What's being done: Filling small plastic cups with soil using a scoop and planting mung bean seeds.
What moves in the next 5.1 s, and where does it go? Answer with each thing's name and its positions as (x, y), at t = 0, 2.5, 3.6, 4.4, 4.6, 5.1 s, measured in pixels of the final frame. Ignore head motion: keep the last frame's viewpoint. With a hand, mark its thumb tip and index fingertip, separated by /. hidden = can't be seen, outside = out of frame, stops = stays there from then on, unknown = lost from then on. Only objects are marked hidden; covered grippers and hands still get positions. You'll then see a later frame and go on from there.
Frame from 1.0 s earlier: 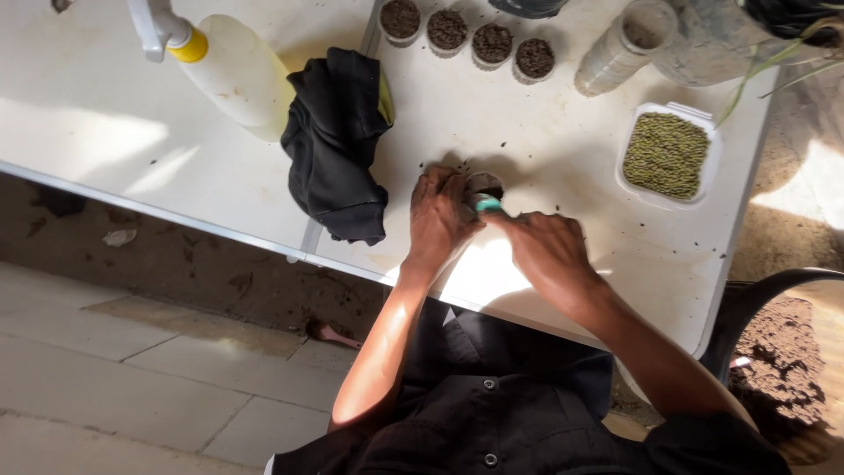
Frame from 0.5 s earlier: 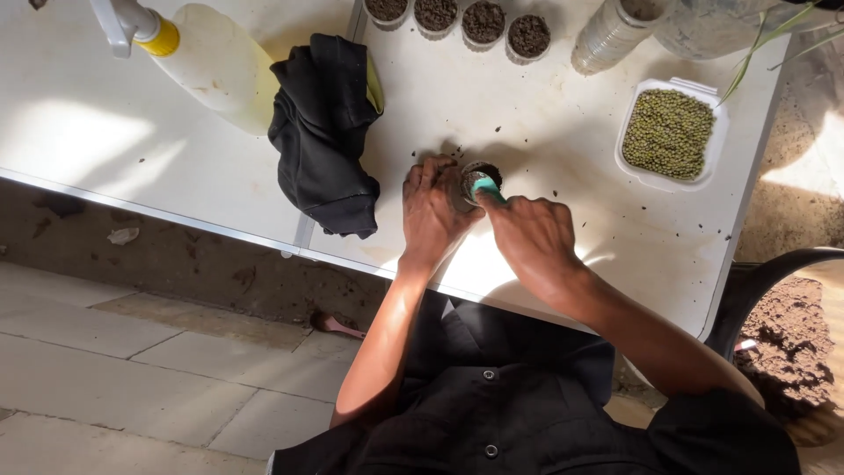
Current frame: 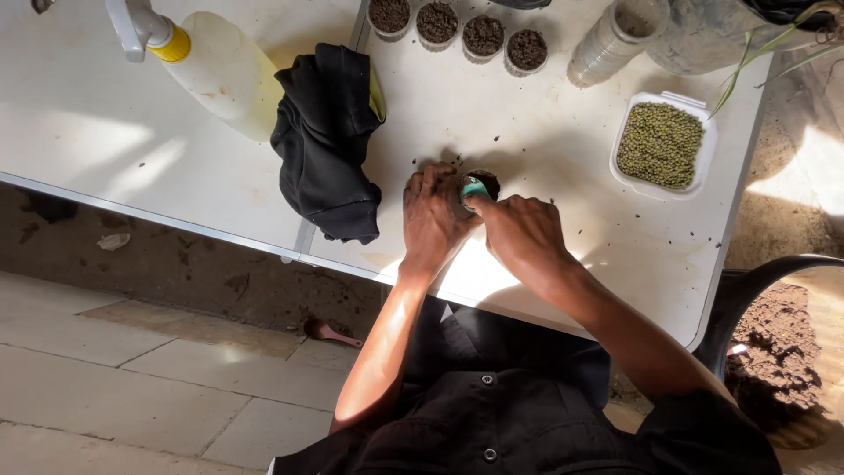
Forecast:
small clear plastic cup of soil: (480, 189) (627, 192) (473, 217) (752, 273) (810, 312) (834, 336)
teal plastic scoop: (476, 193) (750, 325) (750, 325) (750, 325) (750, 325) (723, 298)
left hand: (481, 218)/(458, 183) (488, 18)/outside (463, 225)/(459, 187) (622, 285)/(625, 236) (679, 312)/(677, 261) (687, 318)/(685, 274)
right hand: (497, 217)/(476, 215) (759, 282)/(783, 286) (469, 242)/(493, 161) (738, 302)/(767, 264) (748, 323)/(769, 330) (717, 310)/(709, 311)

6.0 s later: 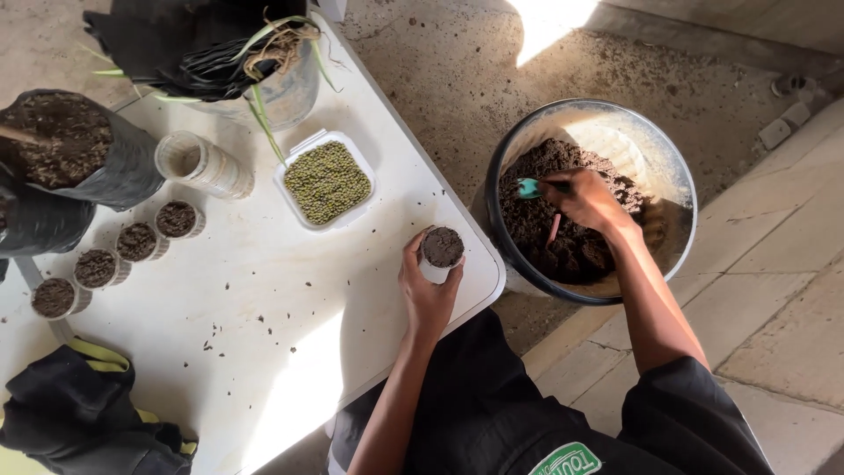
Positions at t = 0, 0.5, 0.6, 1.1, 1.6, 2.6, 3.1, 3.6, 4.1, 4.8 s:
small clear plastic cup of soil: (440, 252) (444, 250) (449, 249) (461, 246) (443, 246) (411, 254) (403, 260) (402, 262) (411, 269) (323, 324)
teal plastic scoop: (535, 189) (537, 194) (537, 195) (538, 201) (505, 214) (455, 243) (451, 254) (444, 243) (449, 236) (538, 196)
left hand: (460, 257)/(426, 233) (460, 258)/(425, 234) (459, 258)/(425, 232) (462, 260)/(428, 235) (464, 258)/(429, 231) (458, 260)/(423, 232) (456, 262)/(421, 231) (454, 261)/(420, 230) (456, 263)/(425, 231) (397, 286)/(352, 268)
right hand: (547, 190)/(538, 181) (531, 214)/(534, 218) (527, 217)/(529, 223) (538, 207)/(533, 206) (519, 213)/(504, 212) (485, 236)/(474, 248) (483, 244)/(471, 255) (478, 231)/(469, 245) (481, 224)/(467, 238) (570, 200)/(556, 185)

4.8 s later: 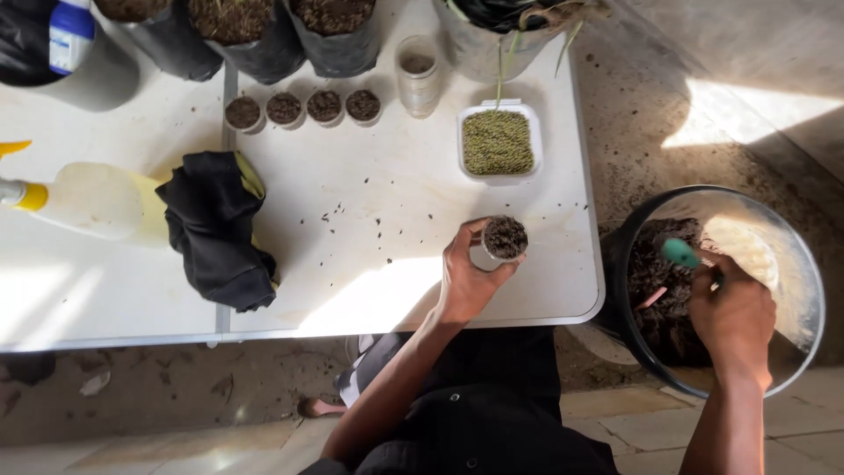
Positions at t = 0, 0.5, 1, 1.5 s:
small clear plastic cup of soil: (502, 241) (496, 244) (486, 245) (478, 245)
teal plastic scoop: (686, 255) (515, 258) (517, 251) (609, 232)
left hand: (522, 258)/(491, 222) (510, 265)/(484, 226) (507, 269)/(477, 225) (497, 268)/(467, 217)
right hand: (711, 275)/(701, 256) (561, 267)/(531, 260) (561, 256)/(536, 252) (633, 239)/(613, 224)

